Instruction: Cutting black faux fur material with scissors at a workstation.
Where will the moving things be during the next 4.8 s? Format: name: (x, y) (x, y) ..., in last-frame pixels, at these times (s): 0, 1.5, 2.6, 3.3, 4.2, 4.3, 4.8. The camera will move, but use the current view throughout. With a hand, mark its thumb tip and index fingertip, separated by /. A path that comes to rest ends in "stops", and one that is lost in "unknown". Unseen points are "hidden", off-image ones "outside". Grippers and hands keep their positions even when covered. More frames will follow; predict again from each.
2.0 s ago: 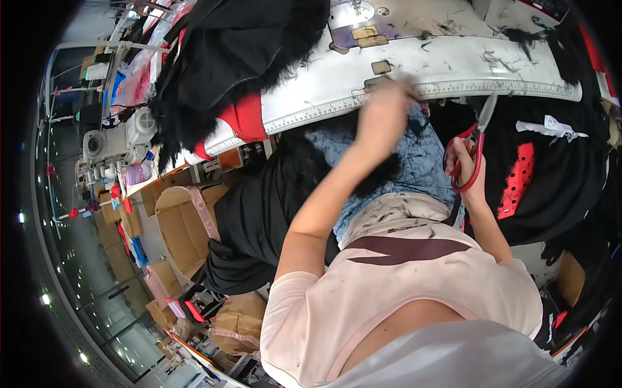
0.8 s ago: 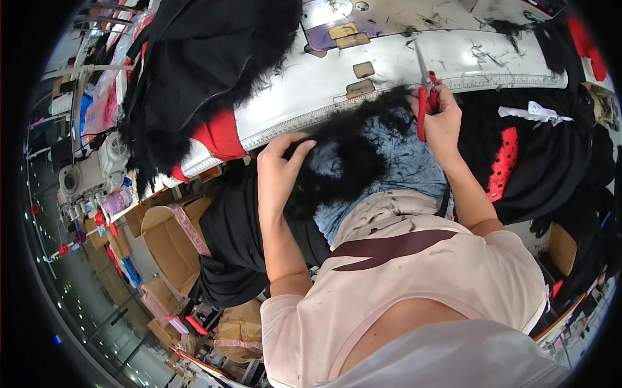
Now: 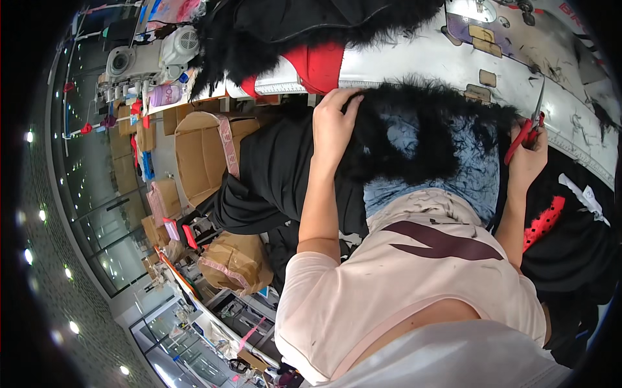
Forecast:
red-handled scissors: (531, 124) (484, 112) (476, 109) (480, 109) (533, 142) (523, 138) (519, 121)
long black faux fur strip: (423, 121) (442, 129) (439, 138) (428, 153) (444, 137) (441, 135) (441, 130)
left hand: (360, 99)/(356, 91) (455, 53)/(449, 56) (458, 62)/(446, 59) (422, 60)/(423, 51) (374, 119)/(365, 112) (368, 121)/(359, 114) (371, 110)/(366, 102)
right hand: (515, 124)/(522, 124) (478, 132)/(479, 135) (470, 133)/(477, 136) (481, 117)/(472, 141) (508, 136)/(517, 136) (503, 135)/(512, 130) (506, 124)/(514, 121)

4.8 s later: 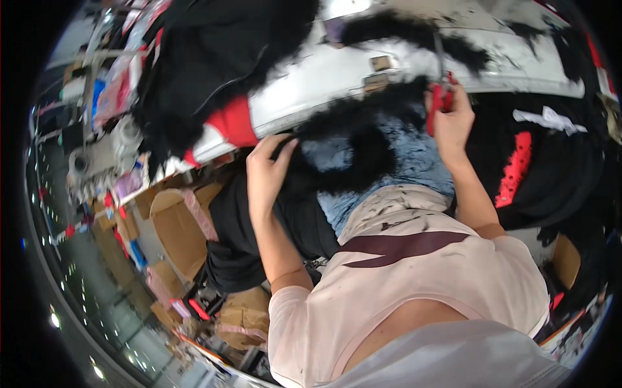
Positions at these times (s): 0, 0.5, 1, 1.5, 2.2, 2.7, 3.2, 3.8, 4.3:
red-handled scissors: (441, 85) (451, 83) (527, 58) (412, 100) (401, 99) (407, 85) (415, 99) (453, 97) (442, 87)
long black faux fur strip: (364, 131) (351, 128) (357, 118) (361, 152) (364, 157) (357, 157) (371, 159) (370, 145) (354, 137)
left hand: (292, 141)/(287, 136) (278, 131)/(273, 124) (312, 87)/(307, 86) (362, 54)/(357, 50) (361, 63)/(352, 64) (342, 66)/(338, 55) (376, 133)/(367, 98) (339, 143)/(338, 135) (289, 140)/(285, 135)
right hand: (431, 95)/(437, 88) (436, 91)/(442, 86) (500, 51)/(507, 48) (407, 116)/(414, 127) (395, 119)/(402, 121) (399, 99)/(407, 118) (388, 125)/(399, 118) (424, 109)/(433, 104) (435, 90)/(441, 77)

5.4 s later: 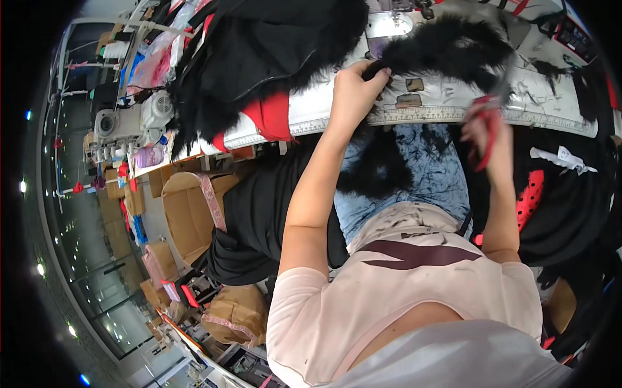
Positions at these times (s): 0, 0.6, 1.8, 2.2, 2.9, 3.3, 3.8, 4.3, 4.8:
red-handled scissors: (494, 109) (423, 122) (419, 115) (437, 115) (472, 125) (467, 115) (467, 114) (493, 113) (452, 119)
long black faux fur strip: (377, 163) (381, 163) (380, 163) (389, 163) (392, 156) (378, 148) (373, 154) (376, 147) (381, 158)
left hand: (387, 73)/(382, 71) (392, 76)/(387, 75) (389, 79)/(379, 76) (388, 123)/(383, 96) (374, 151)/(371, 143) (325, 138)/(320, 131) (309, 137)/(305, 130) (318, 127)/(313, 123) (389, 71)/(383, 74)
right hand: (471, 118)/(469, 114) (415, 139)/(418, 143) (410, 127)/(419, 137) (411, 135)/(420, 133) (444, 132)/(453, 126) (456, 114)/(465, 109) (455, 116)/(462, 114) (472, 107)/(478, 105) (449, 132)/(447, 130)

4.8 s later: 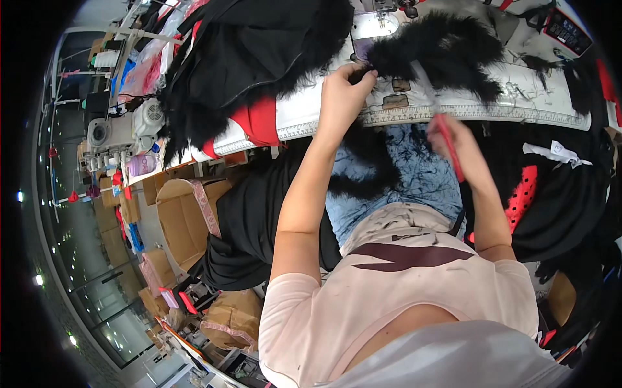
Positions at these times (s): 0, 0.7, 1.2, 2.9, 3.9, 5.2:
red-handled scissors: (439, 118) (409, 116) (404, 109) (455, 111) (426, 115) (389, 112)
long black faux fur strip: (369, 160) (370, 161) (368, 165) (338, 135) (352, 134) (346, 141)
left hand: (374, 73)/(369, 77) (377, 74)/(371, 75) (369, 81)/(366, 75) (298, 140)/(296, 132) (367, 71)/(363, 80) (354, 78)/(353, 83)
right hand: (436, 131)/(434, 130) (401, 136)/(410, 140) (397, 124)/(403, 140) (442, 113)/(449, 111) (421, 130)/(422, 131) (386, 119)/(402, 145)

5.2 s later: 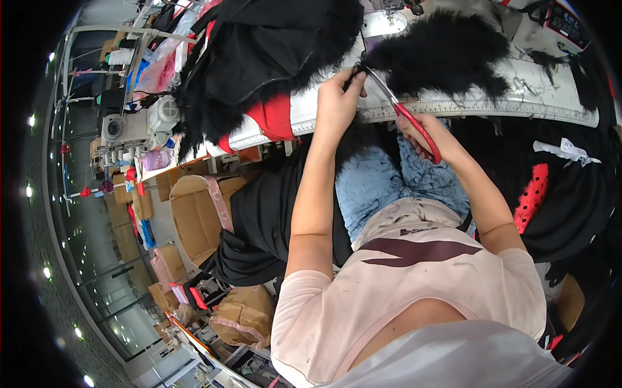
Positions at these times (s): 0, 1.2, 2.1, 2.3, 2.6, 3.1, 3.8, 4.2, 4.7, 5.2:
red-handled scissors: (399, 108) (424, 128) (464, 107) (466, 107) (463, 106) (539, 51) (425, 104) (426, 103) (425, 102) (424, 96)
long black faux fur strip: (358, 136) (388, 147) (376, 121) (374, 120) (370, 117) (372, 56) (360, 117) (356, 116) stops
left hand: (364, 75)/(364, 80) (393, 150)/(389, 123) (318, 141)/(314, 134) (318, 137)/(312, 130) (308, 131)/(304, 126) (361, 65)/(357, 63) (386, 57)/(380, 56) (379, 57)/(372, 57) (381, 60)/(375, 59) (384, 61)/(379, 59)
right hand: (396, 115)/(412, 140) (401, 147)/(410, 139) (451, 111)/(459, 107) (453, 111)/(460, 108) (451, 109)/(459, 106) (522, 49)/(531, 49) (417, 119)/(424, 125) (418, 120)/(425, 123) (419, 122)/(427, 120) (419, 115)/(430, 116)

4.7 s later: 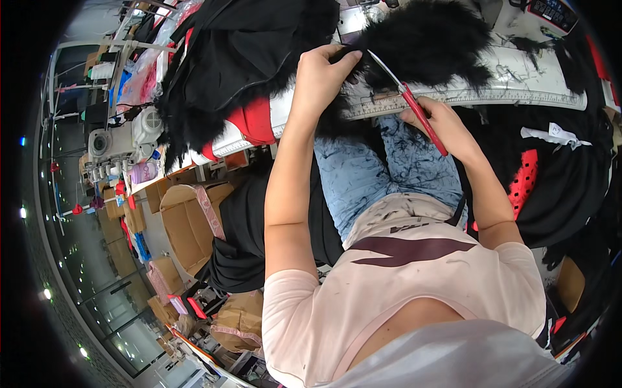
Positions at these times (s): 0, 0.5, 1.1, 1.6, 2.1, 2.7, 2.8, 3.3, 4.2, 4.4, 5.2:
red-handled scissors: (407, 95) (406, 90) (420, 91) (447, 122) (446, 106) (449, 101) (453, 102) (472, 101) (542, 192) (504, 208) (511, 199)
long black faux fur strip: (333, 116) (333, 117) (352, 126) (387, 140) (368, 120) (365, 117) (362, 118) (367, 105) hidden hidden hidden
pile of cut black fur strips: (428, 44) (428, 44) (428, 44) (428, 44) (428, 44) (428, 44) (428, 44) (428, 44) outside (442, 16) (436, 13)
left hand: (359, 56)/(353, 56) (363, 56)/(358, 54) (370, 98)/(368, 81) (368, 149)/(370, 138) (305, 148)/(304, 141) (298, 142)/(297, 137) (299, 140)/(298, 135) (296, 123)/(296, 122) (426, 4)/outside (467, 28)/(466, 10) (491, 176)/(490, 180)
right hand: (402, 116)/(410, 114) (401, 109)/(413, 110) (396, 116)/(404, 115) (421, 136)/(433, 132) (429, 110)/(437, 107) (442, 108)/(444, 97) (442, 107)/(445, 96) (453, 97)/(459, 92) (531, 180)/(529, 185) (503, 200)/(504, 206) (489, 199)/(494, 201)

